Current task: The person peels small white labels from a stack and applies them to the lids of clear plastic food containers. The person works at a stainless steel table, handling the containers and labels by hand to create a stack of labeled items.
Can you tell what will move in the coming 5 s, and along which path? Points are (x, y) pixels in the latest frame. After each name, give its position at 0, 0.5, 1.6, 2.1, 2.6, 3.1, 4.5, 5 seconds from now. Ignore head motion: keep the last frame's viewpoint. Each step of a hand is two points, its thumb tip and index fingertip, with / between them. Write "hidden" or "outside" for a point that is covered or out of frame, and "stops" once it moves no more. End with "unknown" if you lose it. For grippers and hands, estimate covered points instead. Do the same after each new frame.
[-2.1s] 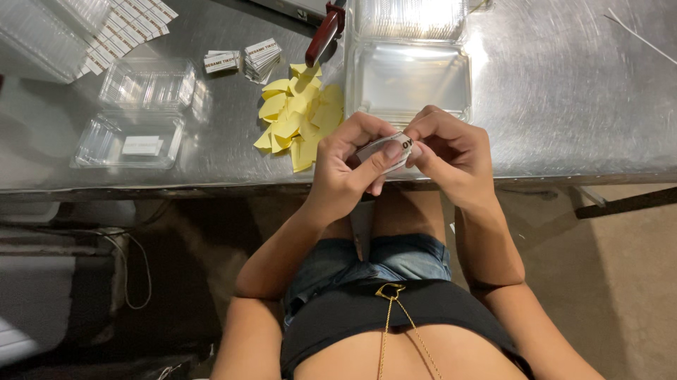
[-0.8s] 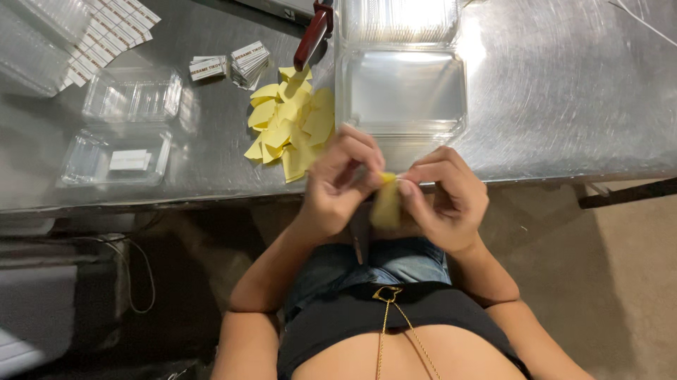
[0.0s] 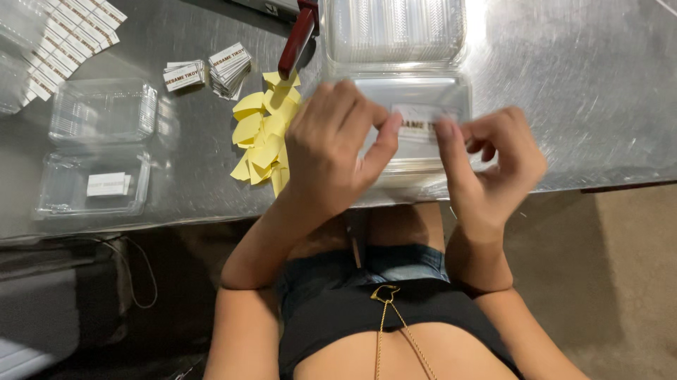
white Sesame Tikoy label: (417, 125) (412, 121) (388, 97) (384, 93) (389, 97) outside (101, 171) (101, 171)
clear plastic clamshell container: (396, 76) (396, 76) (387, 67) (390, 66) (391, 69) (0, 99) (87, 142) (87, 142)
left hand: (394, 124)/(376, 128) (391, 115)/(373, 122) (395, 159)/(376, 69) (391, 163)/(375, 66) (391, 159)/(378, 74) (16, 123)/outside (192, 64)/(183, 52) (192, 61)/(179, 46)
right hand: (441, 121)/(455, 144) (427, 110)/(448, 134) (494, 140)/(494, 121) (486, 152)/(500, 140) (478, 149)/(503, 140) (496, 139)/(511, 138) (487, 140)/(493, 144) (485, 142)/(489, 145)

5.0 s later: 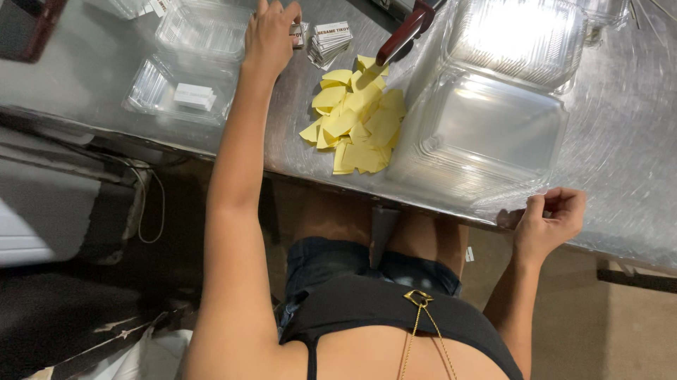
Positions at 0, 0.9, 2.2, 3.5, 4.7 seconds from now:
white Sesame Tikoy label: hidden (443, 249) (426, 241) (411, 239) (498, 231)
yellow label backing paper: hidden hidden hidden (379, 242) (414, 180)
left hand: (297, 37)/(294, 20) (458, 245)/(453, 236) (430, 243)/(427, 241) (432, 242)/(427, 236) (418, 181)/(429, 177)
right hand: (540, 196)/(545, 200) (454, 256)/(462, 247) (451, 241)/(445, 238) (446, 243)/(448, 239) (520, 232)/(528, 234)

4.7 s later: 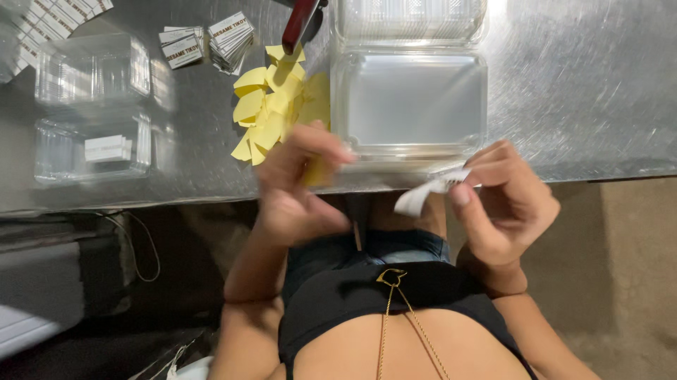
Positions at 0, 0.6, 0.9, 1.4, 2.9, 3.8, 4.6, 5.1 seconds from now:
white Sesame Tikoy label: (432, 188) (427, 60) (428, 57) (434, 82) (463, 95) (453, 95) hidden hidden
clear plastic clamshell container: (413, 63) (413, 63) (413, 63) (413, 63) (413, 41) (414, 44) (68, 56) outside
yellow label backing paper: (315, 169) (383, 104) (382, 104) (380, 105) (368, 75) (364, 72) (140, 42) (103, 112)
left hand: (317, 171)/(333, 159) (403, 79)/(387, 86) (405, 79)/(389, 85) (414, 85)/(382, 81) (425, 145)/(397, 44) (418, 143)/(397, 44) (34, 25)/outside outside/(23, 99)
right hand: (454, 182)/(462, 183) (440, 82)/(458, 108) (440, 83)/(456, 109) (432, 97)/(475, 118) (529, 138)/(499, 135) (508, 137)/(501, 138) (495, 126)/(496, 142) (516, 136)/(510, 154)

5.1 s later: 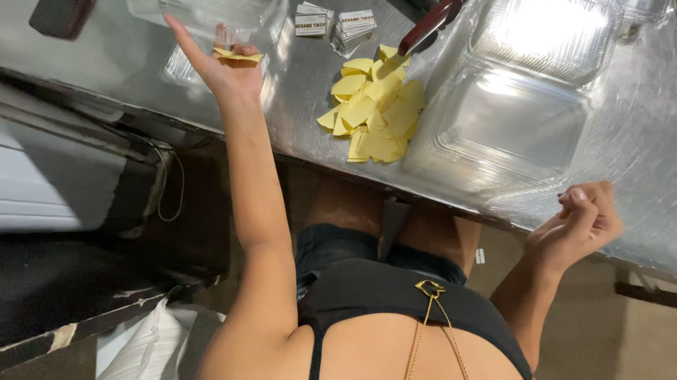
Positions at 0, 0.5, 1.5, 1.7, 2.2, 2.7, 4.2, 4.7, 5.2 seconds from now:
clear plastic clamshell container: (206, 19) (223, 39) stops
yellow label backing paper: (237, 55) (236, 74) hidden hidden hidden hidden (420, 231) (423, 228) (418, 215)
left hand: (168, 28)/(182, 23) (188, 42)/(216, 41) (283, 58)/(265, 51) (345, 27)/(334, 15) (364, 11)/(354, 8) outside (470, 218)/(466, 211) (468, 211)/(468, 206) (467, 210)/(462, 202)
right hand: (577, 197)/(565, 211) (582, 203)/(566, 215) (586, 197)/(576, 213) (582, 194)/(573, 210) (582, 196)/(571, 208) (617, 207)/(617, 208) (483, 215)/(491, 213) (492, 217)/(490, 207) (484, 218)/(489, 216)

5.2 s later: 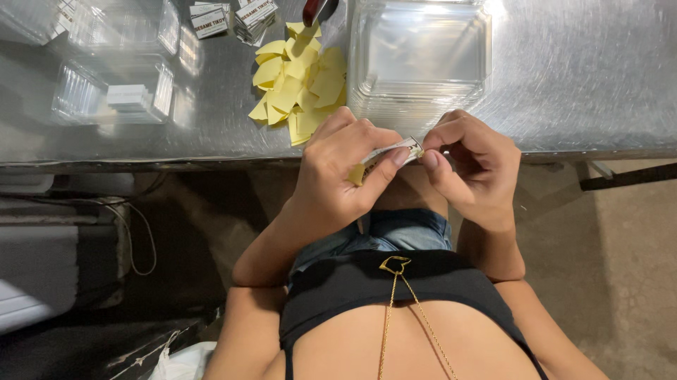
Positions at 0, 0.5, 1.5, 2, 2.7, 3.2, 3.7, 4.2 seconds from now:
white Sesame Tikoy label: (394, 152) (393, 152) (391, 153) (392, 152) (414, 195) (440, 151) (439, 99) (431, 103)
yellow label backing paper: (358, 173) (355, 171) (349, 154) (352, 156) (361, 164) (345, 116) (410, 76) (414, 72)
left hand: (402, 152)/(393, 145) (402, 154)/(395, 140) (400, 155)/(398, 144) (399, 151)/(396, 143) (403, 165)/(393, 161) (399, 138)/(381, 95) (434, 54)/(417, 61) (429, 56)/(412, 59)
right hand: (426, 155)/(431, 152) (426, 150)/(429, 148) (415, 152)/(412, 151) (418, 146)/(415, 142) (417, 165)/(430, 160) (469, 124)/(479, 136) (465, 54)/(482, 78) (454, 62)/(482, 84)

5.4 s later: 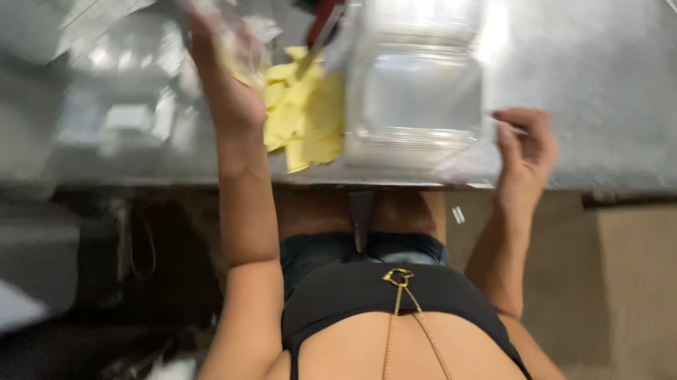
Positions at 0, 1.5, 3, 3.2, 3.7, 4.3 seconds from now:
clear plastic clamshell container: (217, 21) (122, 90) stops
yellow label backing paper: (243, 65) (229, 40) (228, 41) (227, 43) (361, 222) (386, 240)
left hand: (201, 29)/(228, 17) (215, 49)/(218, 24) (235, 48)/(219, 31) (234, 46)/(216, 34) (388, 216)/(389, 206) (402, 227)/(409, 214)
right hand: (502, 127)/(502, 119) (502, 131)/(499, 135) (498, 130)/(499, 134) (500, 131)/(500, 135) (432, 216)/(434, 205) (420, 225)/(426, 220)

